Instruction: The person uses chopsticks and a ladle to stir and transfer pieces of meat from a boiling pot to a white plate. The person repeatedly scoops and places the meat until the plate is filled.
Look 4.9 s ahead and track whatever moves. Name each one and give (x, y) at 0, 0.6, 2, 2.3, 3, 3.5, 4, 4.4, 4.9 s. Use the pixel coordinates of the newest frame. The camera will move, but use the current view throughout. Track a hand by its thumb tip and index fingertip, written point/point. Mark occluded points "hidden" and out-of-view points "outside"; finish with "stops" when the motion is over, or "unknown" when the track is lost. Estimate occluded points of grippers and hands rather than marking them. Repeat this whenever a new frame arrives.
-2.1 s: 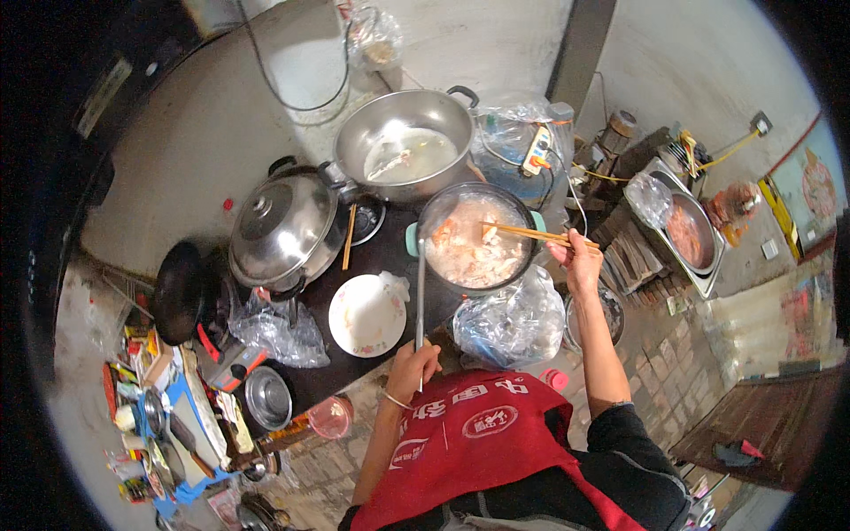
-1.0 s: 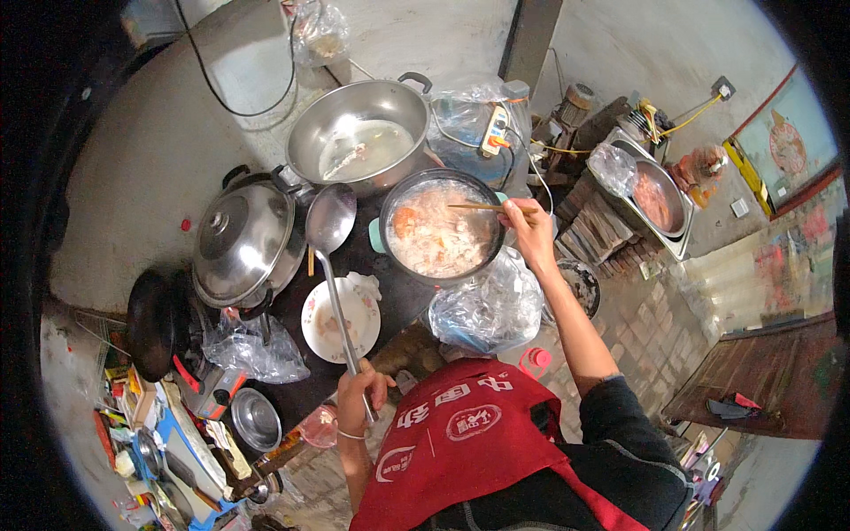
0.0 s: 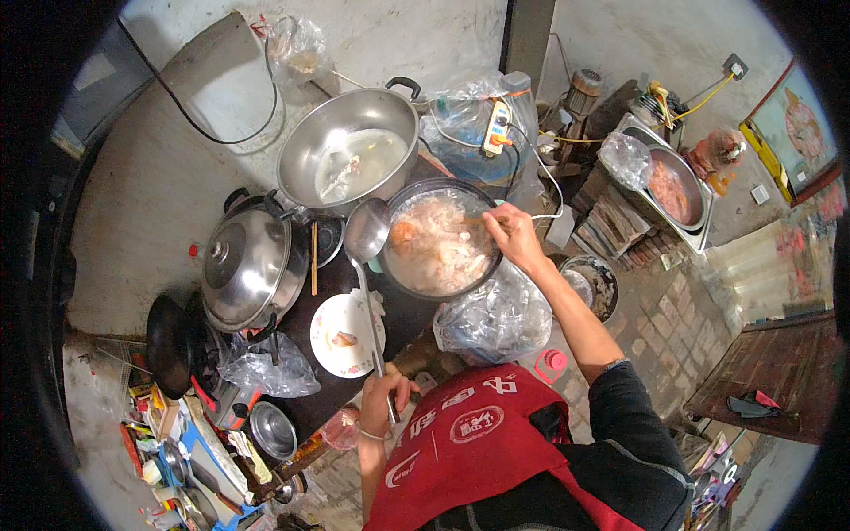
steel ladle: (363, 284) (358, 287) (318, 334) (346, 304) (380, 287) (403, 276) (398, 280) (387, 281) (405, 272)
pair of wooden chopsticks: (481, 220) (506, 212) (418, 284) (471, 243) (484, 226) (489, 215) (470, 207) (493, 213) (476, 224)
oval piece of meat: hidden (453, 211) (351, 334) stops
left hand: (394, 372)/(395, 389) (392, 374)/(393, 388) (362, 412)/(369, 426) (378, 397)/(380, 410) (406, 361)/(408, 382) (426, 336)/(424, 358) (420, 340)/(418, 361) (414, 345)/(412, 367) (422, 333)/(419, 353)
right hand: (488, 216)/(489, 219) (539, 201)/(529, 208) (437, 278)/(433, 282) (481, 242)/(484, 242) (495, 213)/(492, 220) (509, 199)/(504, 207) (500, 188)/(494, 195) (522, 196)/(514, 205) (496, 210)/(489, 216)

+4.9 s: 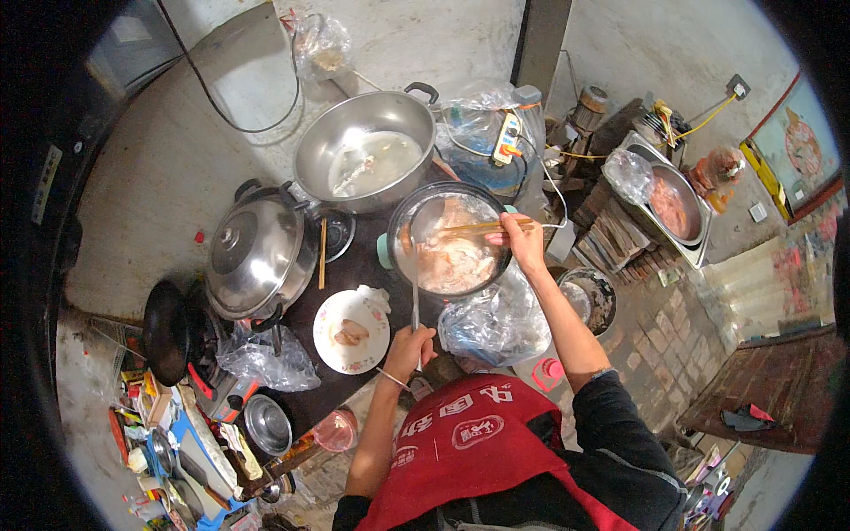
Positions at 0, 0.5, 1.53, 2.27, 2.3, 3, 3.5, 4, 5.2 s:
steel ladle: (416, 269) (409, 262) (297, 330) (314, 310) (312, 312) (390, 268) (427, 255) (428, 254) (427, 247)
pair of wooden chopsticks: (486, 227) (486, 230) (366, 315) (382, 284) (383, 287) (471, 212) (502, 227) (502, 223) (486, 219)
long strip of meat: hidden (434, 235) (332, 330) (336, 318) stops
left hand: (429, 329)/(425, 349) (425, 342)/(422, 362) (343, 408)/(348, 422) (357, 396)/(361, 409) (356, 396)/(362, 412) (409, 352)/(406, 370) (435, 305)/(430, 326) (434, 304)/(427, 328) (415, 289)/(414, 302)
right hand: (506, 215)/(499, 220) (528, 225)/(519, 230) (383, 304)/(381, 309) (391, 300)/(392, 291) (399, 300)/(400, 292) (472, 214)/(474, 211) (511, 217)/(512, 222) (508, 211)/(511, 219) (501, 203)/(496, 211)

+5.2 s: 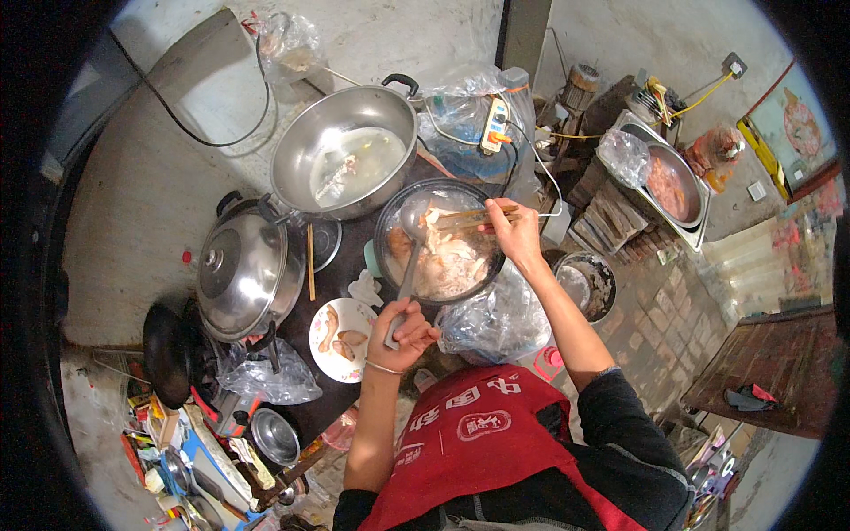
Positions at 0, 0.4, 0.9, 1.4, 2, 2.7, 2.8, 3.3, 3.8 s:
pair of wooden chopsticks: (475, 218) (485, 224) (488, 231) (476, 218) (476, 213) (499, 219) (511, 226) (476, 228) (513, 222)
left hand: (406, 299)/(406, 315) (426, 298)/(425, 314) (422, 302)/(424, 317) (431, 291)/(434, 305) (431, 282)/(432, 297) (403, 287)/(397, 304) (402, 288)/(399, 304) (423, 288)/(422, 304) (407, 291)/(404, 307)
right hand: (491, 200)/(485, 209) (496, 209)/(492, 217) (500, 218)/(496, 225) (493, 209)/(490, 211) (489, 213)/(489, 212) (524, 212)/(515, 215) (535, 214)/(526, 218) (488, 226)/(487, 227) (526, 221)/(520, 222)

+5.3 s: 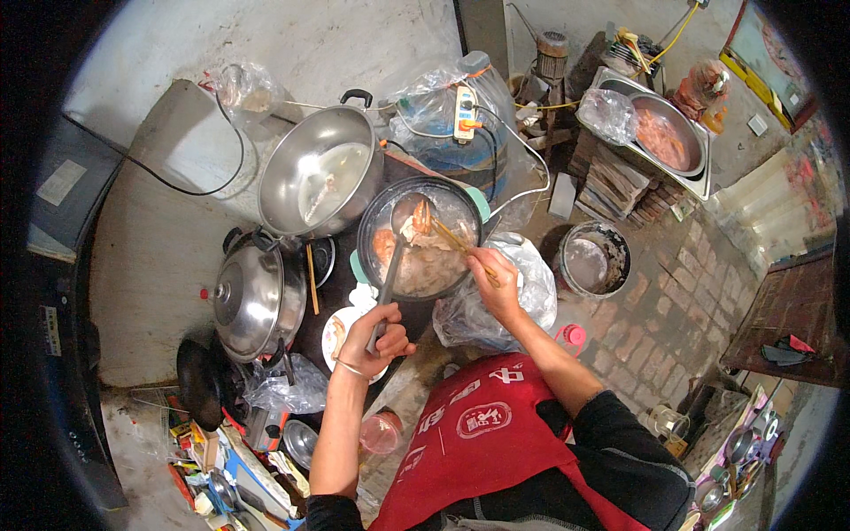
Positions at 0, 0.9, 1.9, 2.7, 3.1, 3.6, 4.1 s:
steel ladle: (397, 255) (369, 268) (360, 289) (336, 391) (317, 405) (325, 338) (356, 300)
pair of wooden chopsticks: (460, 244) (469, 239) (450, 252) (362, 353) (363, 349) (469, 258) (463, 213)
left hand: (392, 303)/(391, 322) (348, 318)/(348, 335) (348, 349)/(349, 365) (363, 428)/(369, 442) (350, 452)/(365, 460) (364, 416)/(372, 422) (390, 376)/(397, 387)
right hand: (473, 260)/(473, 254) (493, 234)/(485, 235) (469, 245)/(464, 245) (371, 348)/(370, 346) (379, 341)/(379, 339) (482, 241)/(485, 244) (469, 200)/(472, 204)

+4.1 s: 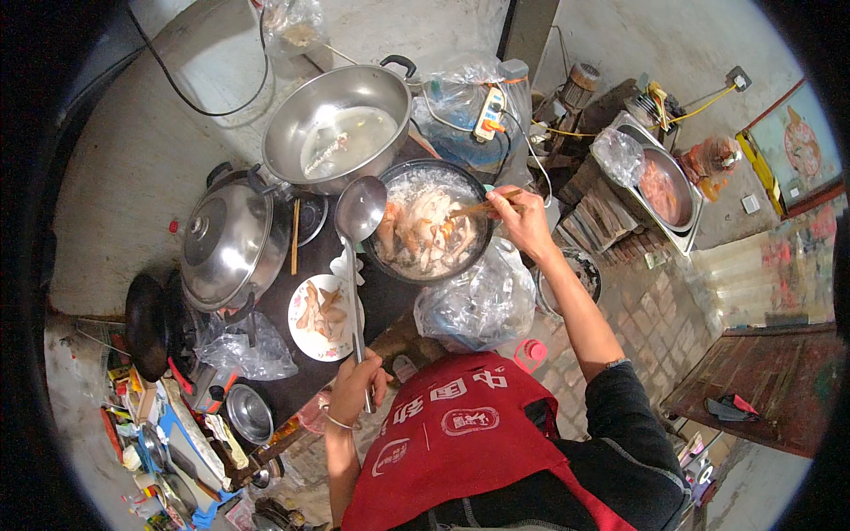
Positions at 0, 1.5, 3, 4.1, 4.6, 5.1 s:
steel ladle: (352, 268) (401, 246) (402, 247) (419, 246) (397, 242) (399, 246)
pair of wooden chopsticks: (481, 207) (491, 218) (473, 226) (506, 224) stops
left hand: (373, 357)/(377, 369) (409, 327)/(404, 342) (407, 329)/(402, 344) (424, 319)/(419, 333) (407, 323)/(403, 339) (406, 335)/(402, 347)
right hand: (492, 197)/(491, 201) (505, 220)/(504, 219) (482, 231)/(484, 230) (535, 218)/(526, 221) (545, 228)/(537, 229) (546, 227)/(538, 229)

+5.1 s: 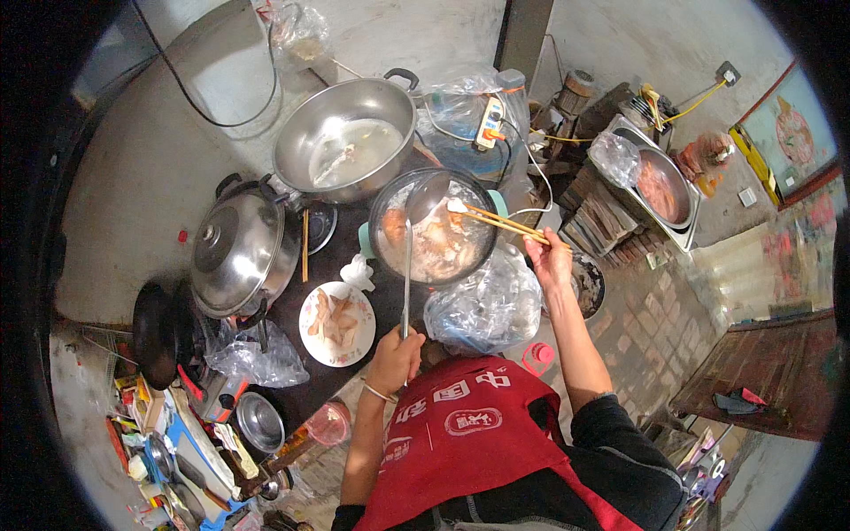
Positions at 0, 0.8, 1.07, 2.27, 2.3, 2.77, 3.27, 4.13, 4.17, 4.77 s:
steel ladle: (409, 250) (273, 316) (298, 302) (414, 250) (414, 248) (418, 251) (416, 251) (409, 251) (408, 250) (416, 267)
pair of wooden chopsticks: (513, 227) (365, 333) (433, 298) (495, 214) (489, 219) (493, 222) (478, 236) (507, 222) (511, 222) (502, 224)
left hand: (418, 335)/(415, 348) (315, 399)/(322, 409) (332, 392)/(338, 403) (421, 324)/(415, 340) (420, 323)/(416, 339) (419, 325)/(415, 340) (418, 326)/(415, 341) (414, 328)/(410, 344) (413, 328)/(409, 344) (400, 329)/(400, 341)
right hand: (548, 228)/(541, 231) (376, 332)/(376, 330) (465, 282)/(457, 291) (506, 217)/(505, 218) (504, 219)/(503, 220) (505, 221)/(505, 222) (487, 237)/(490, 236) (537, 210)/(529, 216) (543, 208)/(535, 214) (540, 213)/(527, 218)

